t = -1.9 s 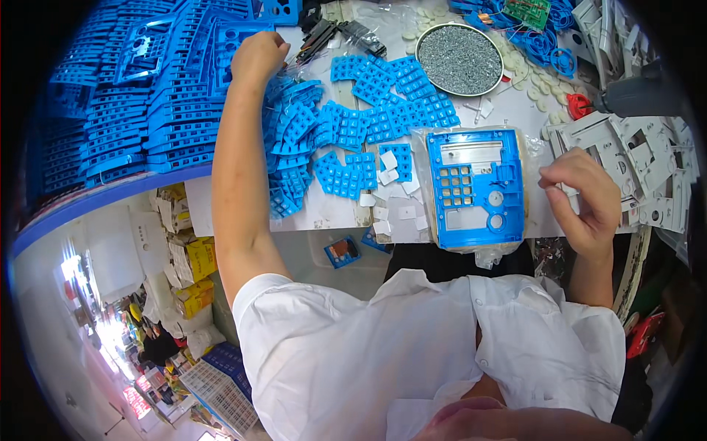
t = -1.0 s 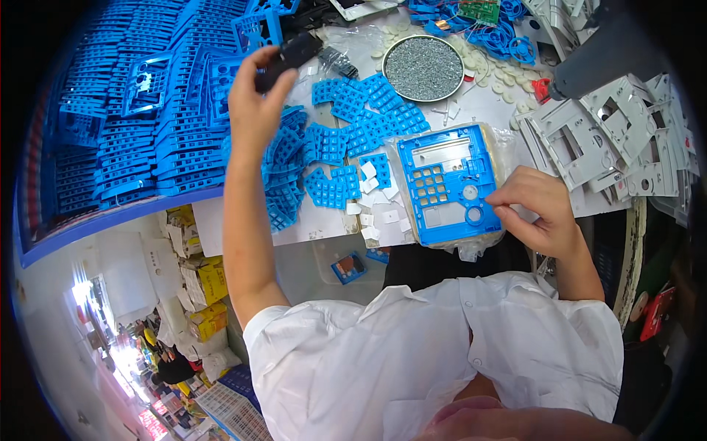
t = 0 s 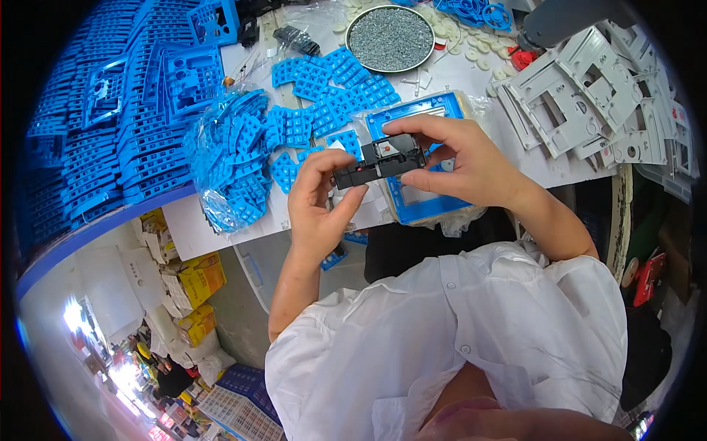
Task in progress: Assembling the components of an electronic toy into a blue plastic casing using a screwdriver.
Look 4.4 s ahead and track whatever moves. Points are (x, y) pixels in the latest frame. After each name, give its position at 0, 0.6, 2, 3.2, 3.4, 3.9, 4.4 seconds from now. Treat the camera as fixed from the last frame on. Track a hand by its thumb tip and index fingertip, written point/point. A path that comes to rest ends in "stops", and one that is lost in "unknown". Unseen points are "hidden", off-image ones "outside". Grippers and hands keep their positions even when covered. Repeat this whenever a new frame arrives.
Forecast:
black plastic mechanism: (379, 161) (333, 153) (293, 79) stops
brown circuit board with wires: hidden hidden hidden (251, 61) (294, 81) (331, 168) (369, 215)
left hand: (363, 191)/(343, 155) (328, 175)/(310, 158) (232, 85)/(228, 80) (88, 85)/(94, 58) (160, 124)/(152, 113) (322, 178)/(314, 143) (363, 230)/(369, 196)
right hand: (411, 181)/(385, 129) (480, 177)/(467, 142) (468, 204)/(455, 180) (312, 80)/(301, 72) (310, 59)/(308, 59) (359, 168)/(333, 144) (432, 226)/(410, 197)

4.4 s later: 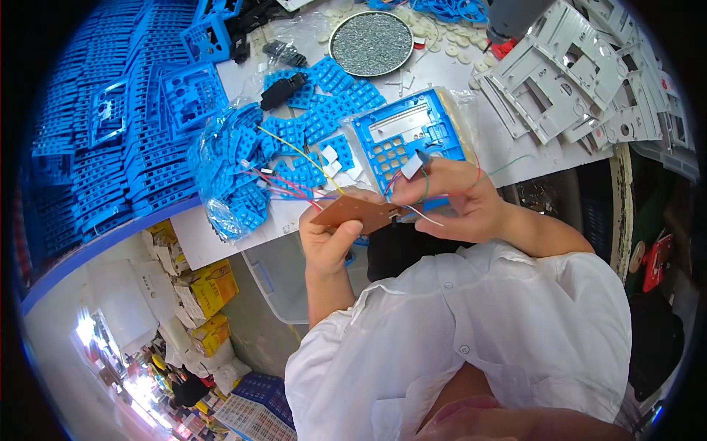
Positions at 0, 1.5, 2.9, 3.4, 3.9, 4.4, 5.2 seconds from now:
brown circuit board with wires: (356, 213) (389, 216) (395, 241) (400, 240) (395, 244) (374, 230) (381, 225)
left hand: (352, 227)/(357, 196) (389, 230)/(395, 215) (403, 250)/(408, 230) (405, 241)/(412, 223) (396, 255)/(396, 239) (372, 232)/(377, 220) (382, 239)/(384, 206)
right hand: (417, 220)/(391, 192) (419, 204)/(413, 200) (426, 230)/(417, 225) (416, 217)/(408, 211) (432, 214)/(420, 212) (434, 211)/(437, 201) (586, 277)/(572, 257)

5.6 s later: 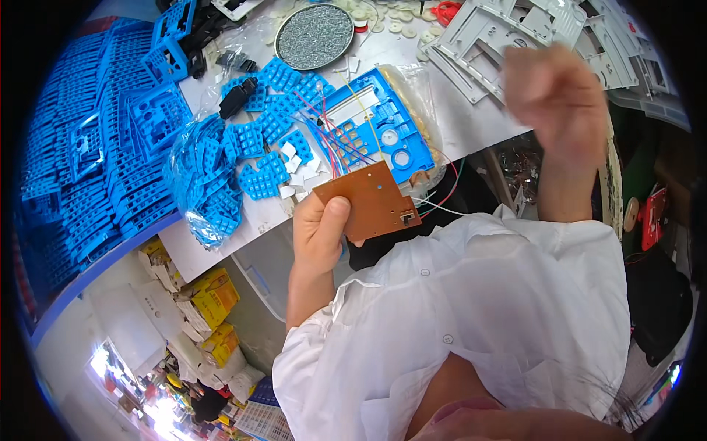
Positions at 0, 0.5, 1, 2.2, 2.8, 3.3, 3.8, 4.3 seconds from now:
brown circuit board with wires: (368, 202) (358, 184) (352, 183) (355, 179) (370, 174) (406, 211) (459, 165) (466, 135)
left hand: (330, 199)/(361, 186) (325, 177)/(349, 164) (313, 182)/(337, 160) (305, 175)/(367, 138) (330, 177)/(368, 151) (393, 226)/(404, 198) (378, 233)/(382, 200) (278, 186)/(249, 173)
right hand: (556, 138)/(516, 98) (455, 162)/(448, 153) (451, 193)/(439, 172) (412, 193)/(402, 175) (520, 259)/(508, 213) (414, 210)/(397, 194) (469, 154)/(466, 139) (474, 116)/(467, 104)

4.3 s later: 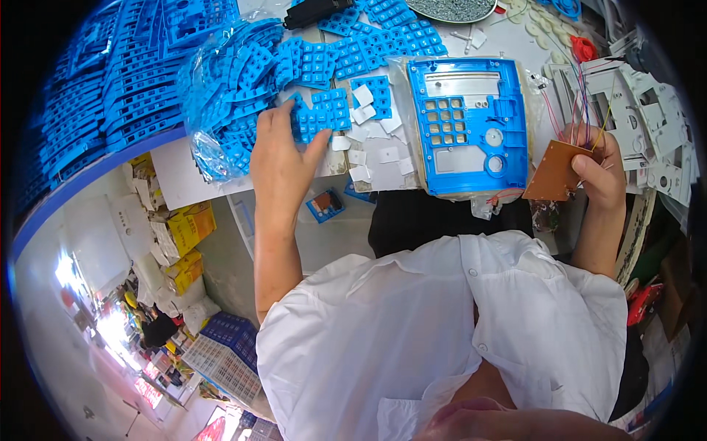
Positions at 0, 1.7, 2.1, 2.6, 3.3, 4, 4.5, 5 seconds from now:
brown circuit board with wires: (558, 171) (579, 178) (581, 187) (560, 207) (551, 234) (472, 144) (457, 123) (462, 125)
blue keypad button sheet: (314, 121) (436, 121) (438, 119) (438, 120) (444, 117) (444, 117) hidden hidden
left hand: (324, 133)/(293, 106) (434, 111)/(432, 92) (447, 203)/(456, 126) (442, 219)/(460, 142) (430, 197)/(431, 139) (406, 172)/(409, 162) (416, 167)/(420, 158) (414, 162)/(424, 154)
right hand: (576, 161)/(570, 143) (581, 172)/(569, 146) (580, 177)/(571, 147) (560, 200)/(545, 164) (567, 218)/(549, 187) (480, 132)/(475, 116) (465, 113)/(467, 99) (466, 114)/(467, 101)

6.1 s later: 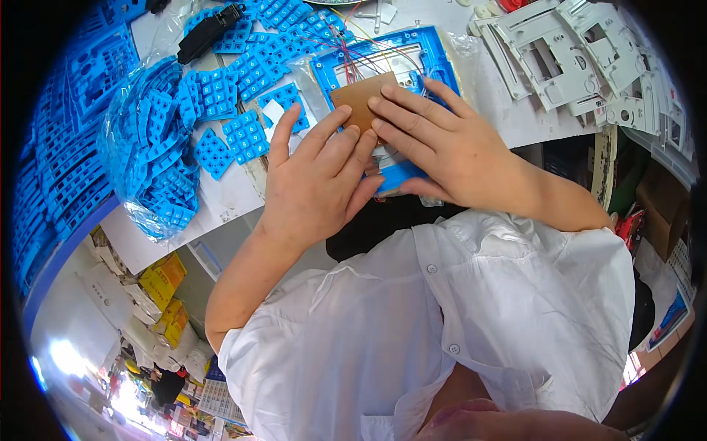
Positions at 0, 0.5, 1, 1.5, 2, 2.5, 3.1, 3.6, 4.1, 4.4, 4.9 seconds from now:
gray electric screwdriver: hidden hidden hidden outside (660, 90) (657, 168) (650, 112) (601, 119) (584, 105) (578, 110) (563, 136)
left hand: (371, 179)/(371, 138) (363, 183)/(369, 141) outside outside (397, 80)/(396, 73) (412, 137)/(418, 129) outside (370, 93)/(355, 93) (376, 142)/(374, 135) (377, 142)/(374, 136) (359, 142)/(361, 133)
right hand: (407, 179)/(386, 127) (405, 183)/(385, 125) (450, 163)/(438, 113) unknown

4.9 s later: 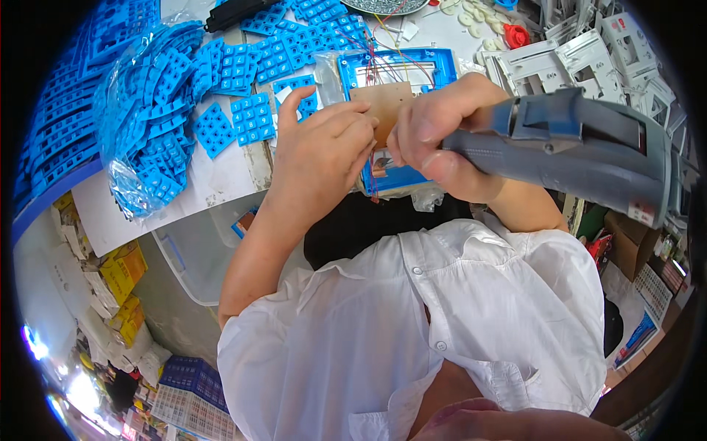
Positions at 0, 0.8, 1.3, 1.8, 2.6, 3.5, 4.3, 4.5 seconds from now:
gray electric screwdriver: (558, 147) (564, 165) (558, 148) (605, 156) (562, 101) (584, 116) (527, 57) (511, 61)
left hand: (365, 141)/(370, 132) (369, 141)/(374, 129) (375, 141)/(375, 133) (404, 140)/(406, 133) outside (378, 134)/(377, 130) (378, 154)/(369, 134) (381, 149)/(367, 132)
right hand: (424, 170)/(426, 125) (424, 183)/(422, 129) (427, 176)/(419, 131) (526, 184)/(528, 110) (417, 104)/(430, 79) (504, 175)/(473, 86) (388, 85)/(382, 45) (343, 101)/(358, 68)

